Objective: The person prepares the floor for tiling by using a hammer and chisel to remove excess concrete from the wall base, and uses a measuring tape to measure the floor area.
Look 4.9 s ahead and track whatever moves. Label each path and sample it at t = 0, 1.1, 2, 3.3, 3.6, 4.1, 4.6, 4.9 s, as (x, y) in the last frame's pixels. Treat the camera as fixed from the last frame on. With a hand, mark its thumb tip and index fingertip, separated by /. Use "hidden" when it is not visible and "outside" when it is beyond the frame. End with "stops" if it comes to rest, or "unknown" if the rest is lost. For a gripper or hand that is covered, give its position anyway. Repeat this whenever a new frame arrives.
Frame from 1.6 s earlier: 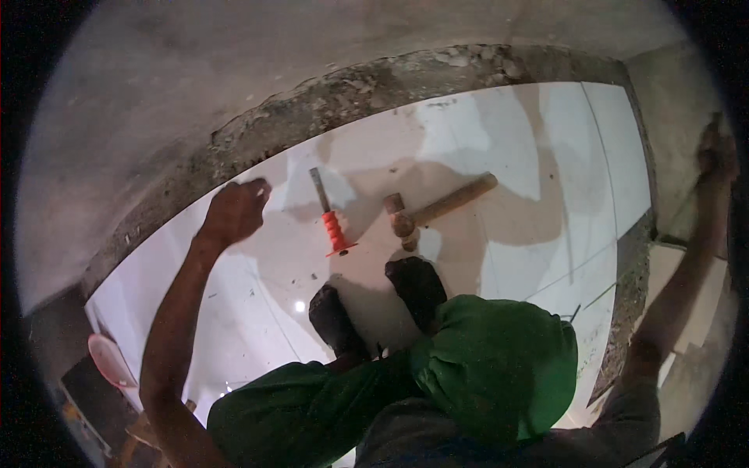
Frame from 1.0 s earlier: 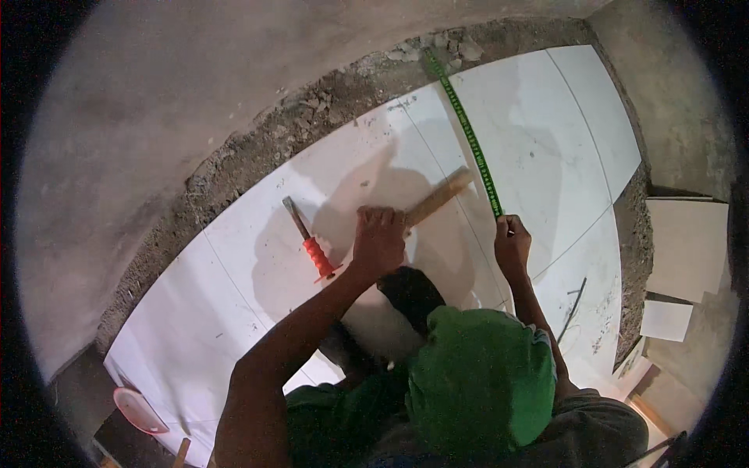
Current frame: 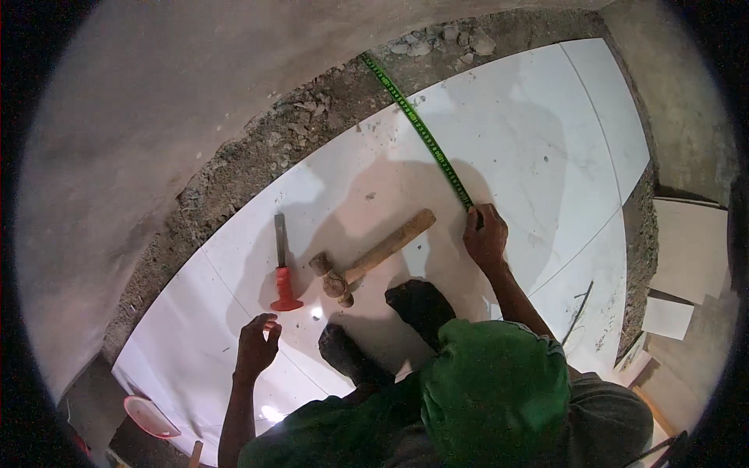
green measuring tape: (423, 131) (411, 125) (386, 129) (416, 120) (421, 120) (424, 120) stops
left hand: (278, 326)/(275, 319) (260, 306)/(260, 309) (265, 309)/(260, 306) (269, 296)/(258, 312) (270, 298)/(260, 309) stops
right hand: (473, 211)/(476, 213) (454, 199)/(457, 200) (427, 200)/(431, 198) (457, 189)/(460, 192) (463, 195)/(466, 197) stops

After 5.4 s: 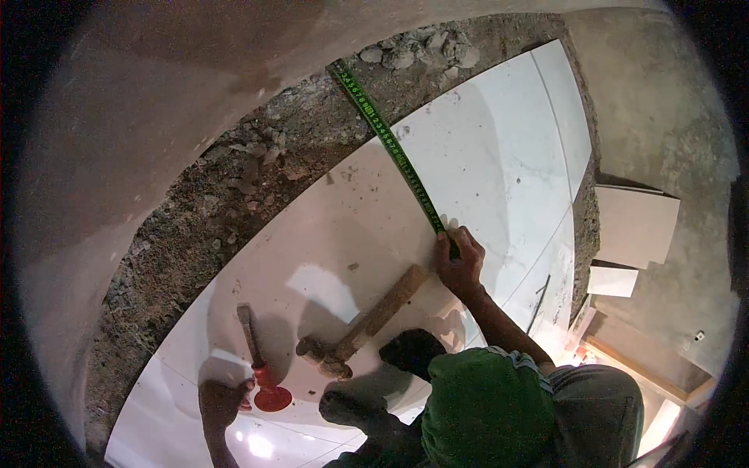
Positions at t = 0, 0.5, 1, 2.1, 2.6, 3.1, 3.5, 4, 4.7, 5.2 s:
chisel with orange-red handle: (259, 366) (259, 366) (261, 362) (299, 362) stops
green measuring tape: (392, 146) (401, 143) (404, 185) (241, 450) outside (259, 317) (231, 363) (211, 366) (212, 360) (215, 361)
left hand: (253, 385)/(245, 389) (255, 380)/(245, 382) (272, 364)/(259, 348) unknown
right hand: (446, 234)/(448, 235) (449, 231)/(451, 238) (469, 272)/(471, 277) (396, 397)/(386, 382) (372, 453)/(353, 434) (384, 329)/(380, 318) (410, 252)/(407, 238) (432, 204)/(436, 186) (435, 201)/(439, 183) (438, 201)/(442, 184)

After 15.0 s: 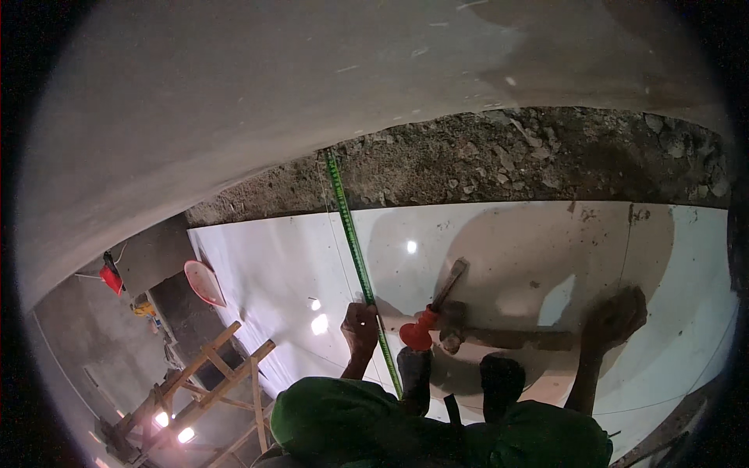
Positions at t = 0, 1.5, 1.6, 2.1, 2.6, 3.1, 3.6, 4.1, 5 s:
green measuring tape: (358, 263) (363, 280) (362, 282) (359, 288) (365, 282) (377, 294) (365, 302) stops
left hand: (372, 307)/(366, 312) (374, 297)/(369, 301) (375, 297)/(370, 301) (374, 294)/(370, 300) (377, 291)/(375, 291) (388, 301)/(384, 301) (342, 212)/(334, 196) (323, 210)/(330, 194) (374, 231)/(357, 213)
right hand: (619, 295)/(633, 286) (555, 203)/(583, 166) (535, 228)/(556, 190) (602, 237)/(627, 212) (529, 229)/(525, 199) (557, 208)/(566, 177) (565, 202)/(575, 173) (570, 204)/(578, 179) (574, 195)/(583, 168)

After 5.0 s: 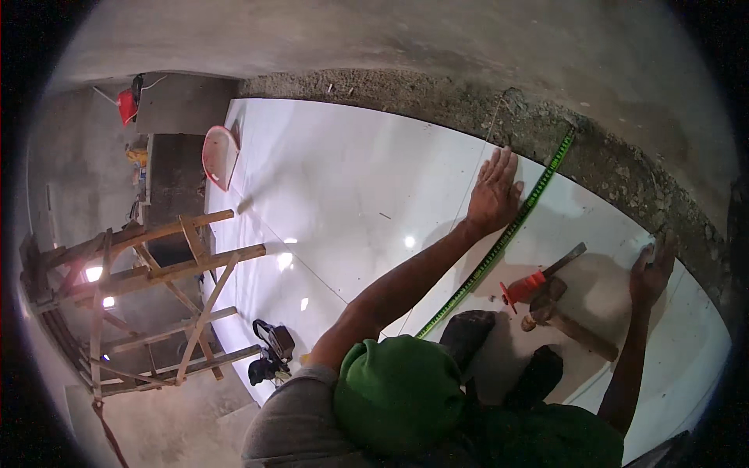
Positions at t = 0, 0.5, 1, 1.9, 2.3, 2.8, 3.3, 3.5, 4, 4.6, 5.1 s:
chisel with orange-red handle: (542, 276) (542, 276) (542, 276) (540, 278) (441, 329) (291, 374) (318, 335) (350, 316) (358, 255) (350, 196) (447, 119)
wooden-handled hammer: (571, 328) (571, 328) (571, 328) (578, 322) (600, 323) (605, 320) (616, 303) (621, 304) (603, 319) (607, 299) (604, 331)
left hand: (516, 183)/(510, 158) (461, 297)/(454, 286) (454, 300)/(454, 297) (525, 297)/(525, 277) (446, 362)/(441, 335) (314, 382)/(303, 366) (331, 354)/(327, 340) (358, 345)/(355, 334) (356, 276)/(352, 262) (348, 207)/(350, 205) (438, 125)/(436, 128)
right hand: (651, 248)/(665, 233) (656, 246)/(672, 232) (649, 251)/(667, 239) (585, 332)/(600, 314) (608, 328)/(625, 314) (611, 327)/(628, 311) (632, 303)/(642, 301) (633, 305)/(645, 304) (611, 329)/(625, 326) (616, 327)/(637, 319) (611, 345)/(631, 324)

